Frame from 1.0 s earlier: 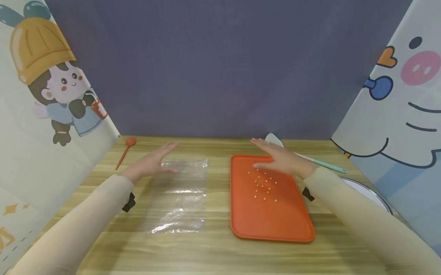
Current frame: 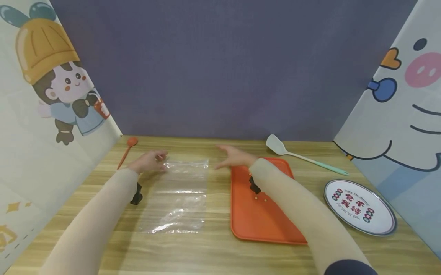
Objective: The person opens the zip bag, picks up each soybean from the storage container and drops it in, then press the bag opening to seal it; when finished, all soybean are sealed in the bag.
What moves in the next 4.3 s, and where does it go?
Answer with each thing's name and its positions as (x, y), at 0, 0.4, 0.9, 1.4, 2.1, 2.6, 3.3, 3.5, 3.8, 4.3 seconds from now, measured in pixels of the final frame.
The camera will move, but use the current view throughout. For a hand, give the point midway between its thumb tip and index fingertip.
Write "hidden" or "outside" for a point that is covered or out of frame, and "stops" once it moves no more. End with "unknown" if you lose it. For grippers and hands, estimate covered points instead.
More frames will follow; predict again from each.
clear plastic zip bag: (178, 196) (179, 197) (180, 198) (188, 190) (200, 185) (201, 188) stops
left hand: (168, 162) (168, 163) (169, 164) (173, 156) (180, 153) (178, 157) (179, 158) (179, 159) (180, 159) (198, 159)
right hand: (216, 157) (209, 161) (209, 166) (216, 158) (229, 152) (230, 160) (206, 155) (205, 157) (207, 159) (208, 159)

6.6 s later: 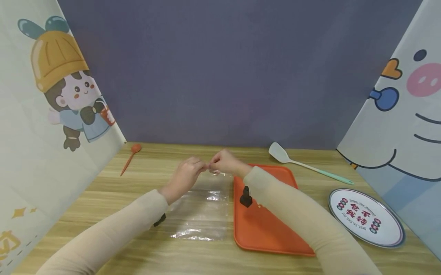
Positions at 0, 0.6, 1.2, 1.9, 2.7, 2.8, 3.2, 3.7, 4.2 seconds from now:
left hand: (208, 169) (211, 180) (215, 193) (213, 184) (209, 180) (209, 179) (205, 173) (194, 172) (192, 175)
right hand: (210, 169) (212, 168) (216, 162) (219, 167) (224, 172) (224, 172) (226, 173) stops

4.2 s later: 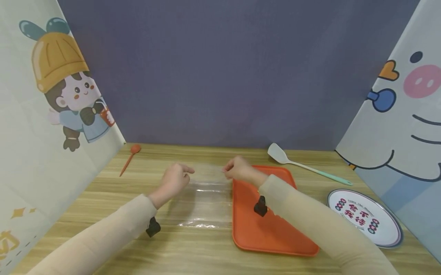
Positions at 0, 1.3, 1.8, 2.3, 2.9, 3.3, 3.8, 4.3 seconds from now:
small yellow soybean: hidden (272, 179) (272, 179) (273, 179) (274, 180) (271, 171) (250, 166) (223, 168)
left hand: (191, 175) (197, 179) (197, 180) (197, 180) (198, 179) stops
right hand: (226, 175) (252, 168) (274, 177) (276, 181) (276, 181) (273, 173) (251, 168) (224, 170)

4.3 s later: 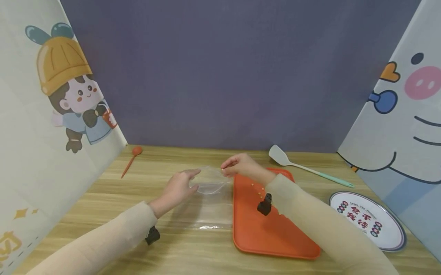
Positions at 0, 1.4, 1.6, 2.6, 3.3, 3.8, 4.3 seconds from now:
small yellow soybean: (262, 182) (262, 182) (262, 182) (261, 182) (262, 172) (246, 169) (226, 172)
right hand: (224, 171) (255, 170) (262, 173) (263, 183) (264, 173) (248, 170) (227, 173)

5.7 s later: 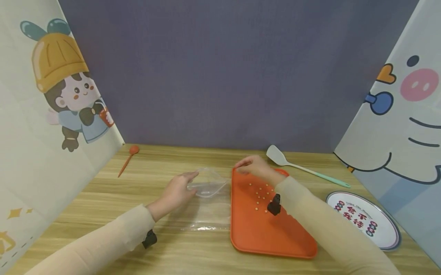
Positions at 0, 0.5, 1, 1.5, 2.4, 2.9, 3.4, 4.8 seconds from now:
small yellow soybean: (250, 184) (250, 184) (250, 183) (250, 182) (239, 170) (216, 173) (211, 174) hidden
right hand: (238, 170) (251, 180) (252, 186) (252, 184) (240, 171) (217, 174) (212, 175) (269, 183)

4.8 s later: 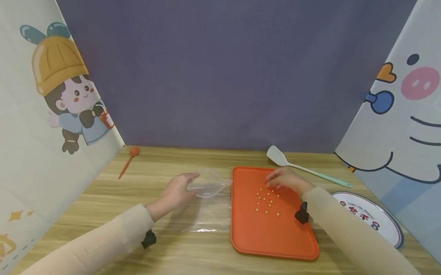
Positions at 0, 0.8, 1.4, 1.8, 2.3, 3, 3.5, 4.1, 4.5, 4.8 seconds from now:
small yellow soybean: (267, 186) (268, 186) (267, 178) (256, 173) (232, 172) (213, 174) hidden hidden hidden hidden
right hand: (269, 183) (270, 186) (269, 177) (258, 173) (233, 173) (215, 174) (246, 172) (273, 183) (275, 189) (275, 192)

